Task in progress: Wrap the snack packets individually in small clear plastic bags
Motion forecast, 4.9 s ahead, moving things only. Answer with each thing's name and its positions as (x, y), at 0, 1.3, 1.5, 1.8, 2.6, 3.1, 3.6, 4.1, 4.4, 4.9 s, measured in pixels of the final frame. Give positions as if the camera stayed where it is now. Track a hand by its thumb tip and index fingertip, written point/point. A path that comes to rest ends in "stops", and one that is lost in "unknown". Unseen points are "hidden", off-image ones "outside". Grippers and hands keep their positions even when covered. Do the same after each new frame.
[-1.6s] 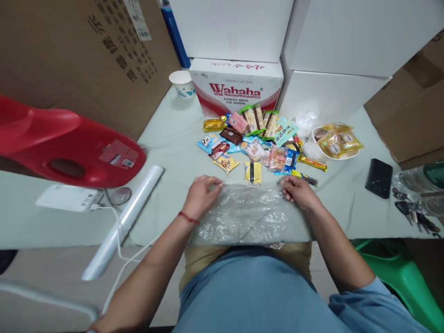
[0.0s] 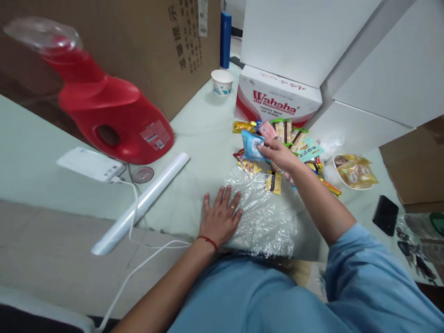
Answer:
clear plastic wrap sheet: (262, 215) (254, 214) (254, 215) (258, 208) (261, 205) (258, 206) (276, 211) (268, 217) (258, 201) (276, 190)
light blue snack packet: hidden (263, 209) (263, 209) (263, 209) (263, 209) (257, 205) (275, 209) (258, 205) (258, 203) (277, 190)
left hand: (240, 211)/(241, 194) (208, 227)/(229, 211) (219, 230)/(230, 205) (228, 215)/(227, 217) (237, 195)/(227, 171) (233, 191)/(232, 194) (264, 217)/(273, 205) (254, 222)/(266, 207) (254, 231)/(264, 213) (231, 223)/(238, 217)

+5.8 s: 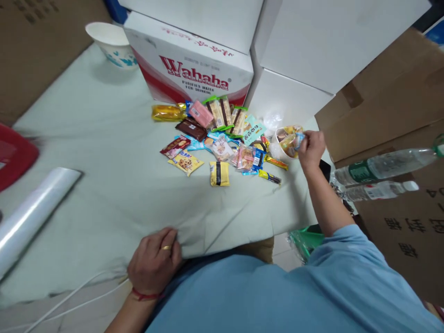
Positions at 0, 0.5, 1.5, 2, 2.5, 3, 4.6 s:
crumpled clear plastic wrap sheet: (275, 148) (282, 142) (227, 221) (226, 220) (232, 228) (182, 227) (186, 219)
paper bowl of wrapped snacks: (289, 143) (289, 143) (289, 143) (289, 143) (289, 143) (293, 144) (319, 118)
left hand: (174, 236)/(179, 230) (169, 241)/(176, 235) (215, 219)/(211, 224) (215, 229)/(209, 203) (219, 222)/(223, 216) (161, 226)/(163, 224) (162, 225)/(159, 227)
right hand: (305, 139)/(301, 134) (283, 150)/(287, 152) (245, 202)/(240, 203) (239, 207)/(241, 209) (239, 209)/(239, 211) (288, 162)/(290, 156) (309, 147)/(311, 144)

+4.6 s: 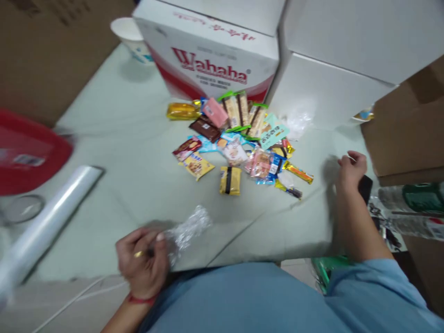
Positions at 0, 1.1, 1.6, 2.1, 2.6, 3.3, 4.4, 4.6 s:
crumpled clear plastic wrap sheet: (187, 231) (211, 224) (210, 215) (211, 223) (222, 214) (226, 206) (225, 213) (224, 213)
left hand: (161, 236)/(160, 235) (192, 226)/(191, 221) (186, 226)/(184, 223) (187, 220)/(184, 221) (174, 219)/(179, 211) (203, 236)/(207, 216) (209, 231)/(208, 228) (205, 229)/(202, 226)
right hand: (343, 156)/(346, 152) (231, 214)/(235, 208) (255, 216)/(255, 209) (231, 230)/(234, 229) (277, 218)/(268, 212) (199, 229)/(209, 224) (213, 226)/(216, 226) (214, 224)/(218, 225)

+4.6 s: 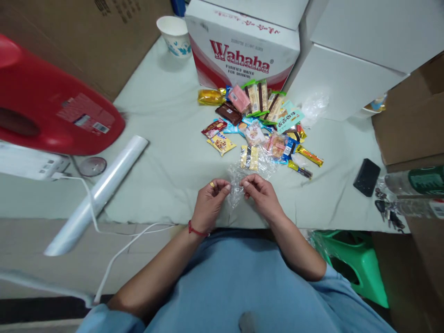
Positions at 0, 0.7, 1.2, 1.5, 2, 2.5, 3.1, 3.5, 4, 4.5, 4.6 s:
left hand: (234, 186)/(229, 187) (236, 191)/(234, 191) (236, 196)/(232, 190) (234, 199)/(231, 200) (237, 197)/(235, 201) (234, 194)/(232, 201) (230, 191)/(229, 195) (238, 195)/(232, 197) (233, 195)/(228, 198) (234, 186)/(228, 181) (228, 181)/(225, 181)
right hand: (242, 182)/(243, 186) (237, 188)/(238, 189) (242, 185)/(241, 188) (245, 182)/(244, 187) (238, 200)/(240, 204) (244, 197)/(243, 201) (245, 202)/(248, 206) (249, 203)/(252, 209) (251, 190)/(252, 194) (248, 202)/(247, 208) (247, 206)/(247, 210)

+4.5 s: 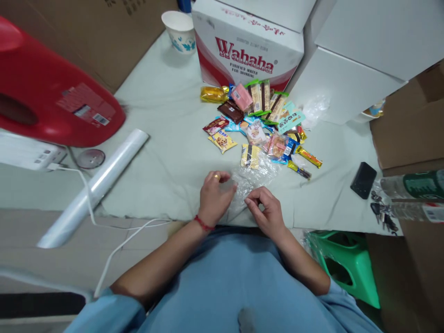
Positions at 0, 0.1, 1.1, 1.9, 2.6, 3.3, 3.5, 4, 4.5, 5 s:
crumpled clear plastic wrap sheet: (252, 179) (250, 180) (240, 195) (252, 191) (248, 194) (247, 192) (248, 195) (242, 194) (233, 188) (244, 189)
left hand: (234, 184)/(228, 178) (229, 179)/(226, 179) (209, 204)/(211, 169) (240, 201)/(242, 176) (218, 168)/(219, 177) (220, 178)/(223, 173) (216, 197)/(222, 196) (216, 185)/(219, 195) (185, 203)/(186, 205) (228, 180)/(232, 176)
right hand: (248, 200)/(247, 205) (246, 203)/(246, 208) (260, 193)/(260, 193) (271, 190)/(273, 192) (276, 194)/(280, 173) (262, 169)/(261, 172) (273, 169)/(274, 172) (226, 210)/(221, 208) (227, 223)/(218, 211) (217, 228)/(208, 214)

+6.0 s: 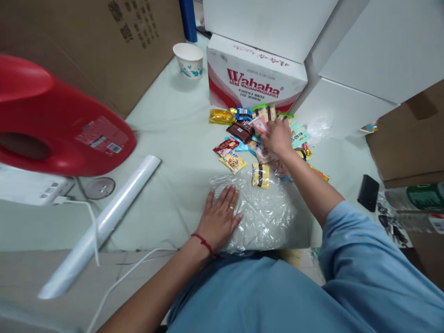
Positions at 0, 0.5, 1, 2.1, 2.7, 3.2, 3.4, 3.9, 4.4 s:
pink snack packet: (259, 125) (302, 198) (298, 197) (295, 160) (285, 159) (286, 160) (297, 164) (256, 228) (260, 211)
pale pink clear snack packet: (287, 164) (287, 164) (287, 164) (287, 164) (283, 163) (284, 163) (299, 163) (259, 213) (272, 202)
left hand: (241, 214)/(242, 193) (231, 222)/(236, 205) (233, 222)/(237, 204) (232, 220)/(237, 206) (232, 220)/(237, 206) (231, 221)/(238, 206) (231, 220)/(237, 206) (232, 219)/(237, 203) (232, 219)/(237, 202)
right hand: (257, 130)/(264, 130) (301, 202)/(301, 195) (296, 199)/(299, 198) (291, 160)/(292, 168) (282, 161)/(286, 162) (281, 167)/(289, 162) (296, 169)/(302, 164) (262, 223)/(258, 221) (268, 208)/(267, 193)

